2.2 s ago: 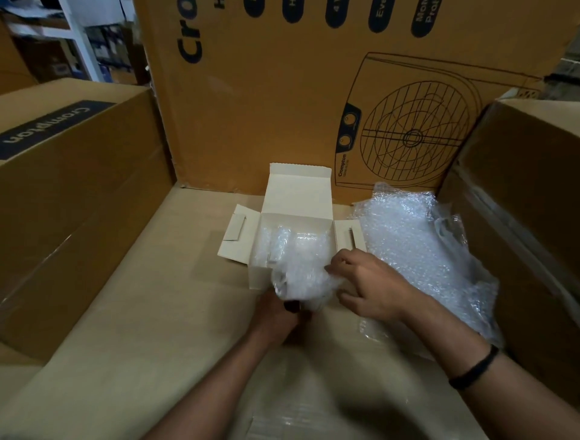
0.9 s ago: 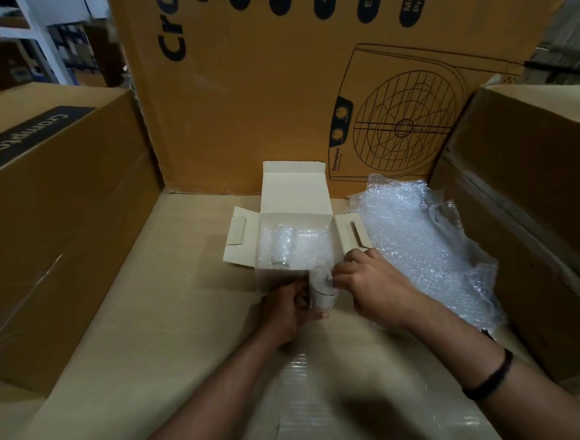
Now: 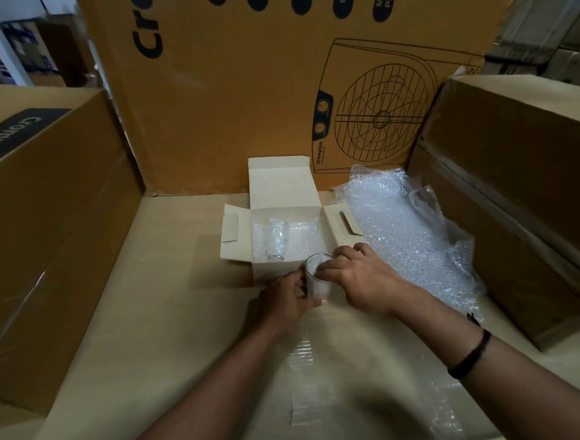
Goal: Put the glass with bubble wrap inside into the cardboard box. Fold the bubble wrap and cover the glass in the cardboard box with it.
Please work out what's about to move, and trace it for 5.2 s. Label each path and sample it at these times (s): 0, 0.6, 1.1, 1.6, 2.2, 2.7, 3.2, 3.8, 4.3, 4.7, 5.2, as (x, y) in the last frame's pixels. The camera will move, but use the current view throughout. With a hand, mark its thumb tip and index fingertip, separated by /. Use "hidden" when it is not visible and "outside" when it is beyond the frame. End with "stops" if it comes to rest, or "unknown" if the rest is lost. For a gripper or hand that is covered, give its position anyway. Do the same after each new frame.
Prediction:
clear drinking glass: (318, 276) (321, 277) (313, 218) (307, 245) stops
crumpled wad of bubble wrap: (318, 273) (322, 273) (314, 217) (309, 248) stops
bubble wrap sheet: (408, 236) (408, 236) (408, 236) (408, 236) (408, 236) (396, 238) (394, 242) (392, 244) (410, 229) (432, 233) (355, 265)
left hand: (329, 302)/(318, 275) (266, 256)/(278, 248) (280, 245)/(278, 224) (284, 246)/(272, 229) (292, 246)/(289, 242) (288, 269)/(303, 264) (290, 265)/(303, 266) (287, 266)/(304, 267) (292, 266)/(311, 266) (325, 270)/(302, 233) (308, 256)/(308, 254)
right hand: (343, 278)/(315, 274) (309, 286)/(320, 248) (319, 233)/(306, 196) (322, 255)/(301, 239) (367, 215)/(361, 212) (413, 239)/(401, 225) (421, 233)/(415, 226) (409, 229)/(414, 221) (438, 185)/(431, 181) (432, 179)/(424, 189) (394, 208)/(385, 218)

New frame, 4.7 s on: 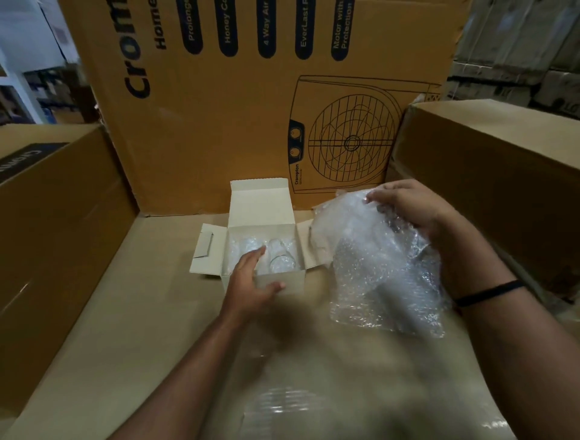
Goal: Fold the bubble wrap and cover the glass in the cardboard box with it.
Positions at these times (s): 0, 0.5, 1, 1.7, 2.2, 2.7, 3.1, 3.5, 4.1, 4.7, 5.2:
bubble wrap sheet: (372, 245) (300, 276) (268, 339) (247, 351) (249, 354) (248, 305) (252, 337) (251, 329) (255, 337) (258, 267) (268, 225)
left hand: (285, 282)/(266, 248) (260, 268)/(262, 266) (223, 321)/(206, 278) (189, 349)/(193, 345) (208, 335)/(208, 336) (177, 316)/(189, 306) (190, 344)/(199, 339) (204, 320)/(197, 312) (235, 358)/(226, 336) (228, 278)/(228, 266) (247, 229)/(236, 228)
right hand: (372, 196)/(366, 205) (338, 223)/(334, 232) (321, 299)/(304, 280) (322, 335)/(312, 333) (315, 338)/(303, 306) (318, 301)/(315, 287) (308, 342)/(310, 326) (305, 320)/(306, 307) (294, 335)/(296, 321) (296, 265)/(290, 246) (298, 210)/(289, 207)

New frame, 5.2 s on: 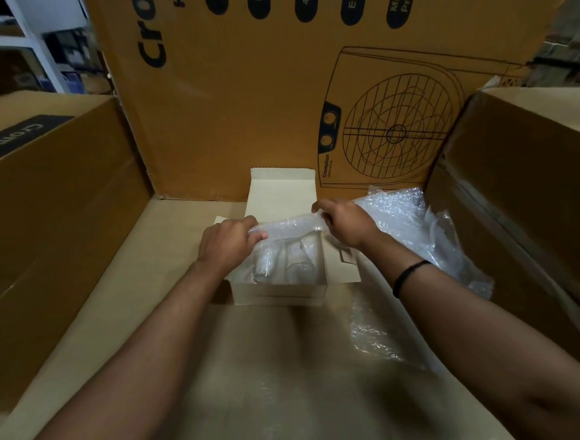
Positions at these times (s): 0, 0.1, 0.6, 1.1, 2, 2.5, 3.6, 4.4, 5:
bubble wrap sheet: (288, 228) (286, 223) (283, 230) (279, 232) (290, 233) (274, 235) (275, 236) (280, 237) (280, 237)
bubble wrap sheet: (412, 259) (412, 259) (412, 259) (412, 259) (412, 259) (412, 259) (412, 259) (411, 271) (395, 300)
left hand: (264, 230)/(252, 226) (258, 223)/(253, 211) (248, 232)/(256, 224) (247, 242)/(251, 235) (259, 241)/(277, 229) (249, 221)/(255, 227) (246, 243)/(245, 243) (296, 301)/(300, 287) (358, 334)/(335, 312)
right hand: (324, 212)/(314, 206) (322, 212)/(308, 204) (315, 228)/(301, 225) (305, 235)/(305, 233) (313, 246)/(308, 240) (307, 239)/(290, 230) (305, 242)/(292, 233) (373, 299)/(384, 285) (377, 308)/(388, 323)

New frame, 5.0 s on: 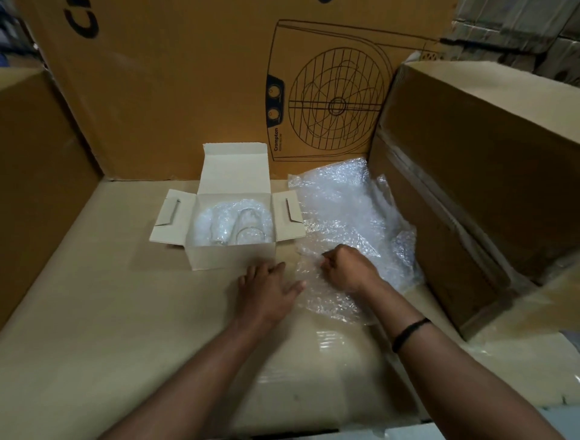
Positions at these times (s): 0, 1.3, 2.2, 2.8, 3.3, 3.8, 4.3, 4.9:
bubble wrap sheet: (344, 259) (252, 323) (196, 345) (214, 338) (273, 316) (277, 323) (287, 323) (311, 321)
left hand: (304, 282)/(286, 268) (178, 283)/(171, 279) (117, 279)/(123, 284) (189, 255)/(205, 254) (229, 265)/(236, 250) (238, 317)/(245, 283) (246, 296)/(247, 293) (247, 301)/(255, 297)
right hand: (323, 261)/(332, 272) (328, 290)/(353, 266) (189, 355)/(212, 304) (235, 302)/(239, 315) (316, 313)/(317, 296) (291, 311)/(305, 269) (252, 330)/(278, 303) (362, 308)/(347, 309)

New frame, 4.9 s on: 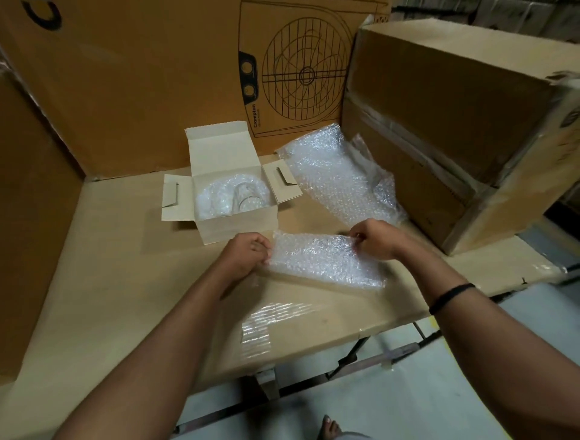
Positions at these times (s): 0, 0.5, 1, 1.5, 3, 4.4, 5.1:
bubble wrap sheet: (324, 259) (318, 252) (311, 249) (317, 241) (205, 184) (209, 185) (263, 185)
left hand: (264, 258)/(270, 252) (279, 263)/(282, 245) (276, 245)/(268, 260) (266, 251)/(268, 248) (203, 210)/(217, 207) (210, 200)/(226, 205) (242, 215)/(252, 210)
right hand: (362, 243)/(351, 247) (317, 290)/(317, 250) (333, 254)/(325, 240) (326, 248)/(322, 236) (267, 200)/(262, 201) (271, 202)/(252, 203) (324, 202)/(329, 203)

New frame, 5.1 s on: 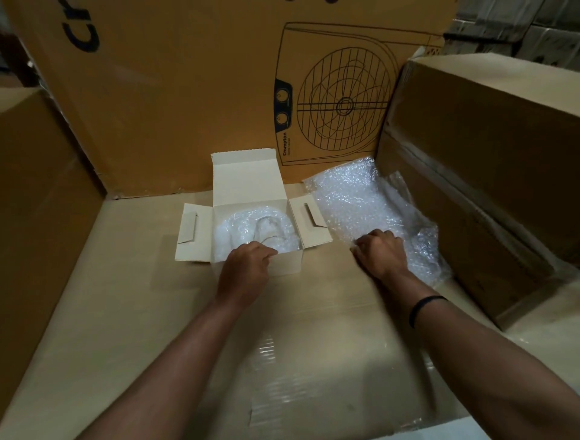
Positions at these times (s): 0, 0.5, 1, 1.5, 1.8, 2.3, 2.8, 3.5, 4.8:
bubble wrap sheet: (373, 218) (372, 219) (378, 227) (365, 246) (354, 284) (335, 315) (305, 315) (267, 323) (292, 336)
left hand: (263, 259)/(274, 253) (262, 258)/(273, 253) (264, 257)/(273, 255) (329, 212)/(321, 222) (299, 210)/(296, 215) (365, 276)/(327, 269) (241, 287)/(250, 291) (159, 354)/(159, 343) (175, 312)/(204, 278)
right hand: (354, 246)/(359, 247) (370, 235)/(375, 239) (418, 182)/(411, 190) (369, 311)/(356, 303) (365, 336)/(353, 322) (326, 356)/(323, 337) (320, 365)/(316, 351) (281, 352)/(299, 287) (250, 374)/(262, 319)

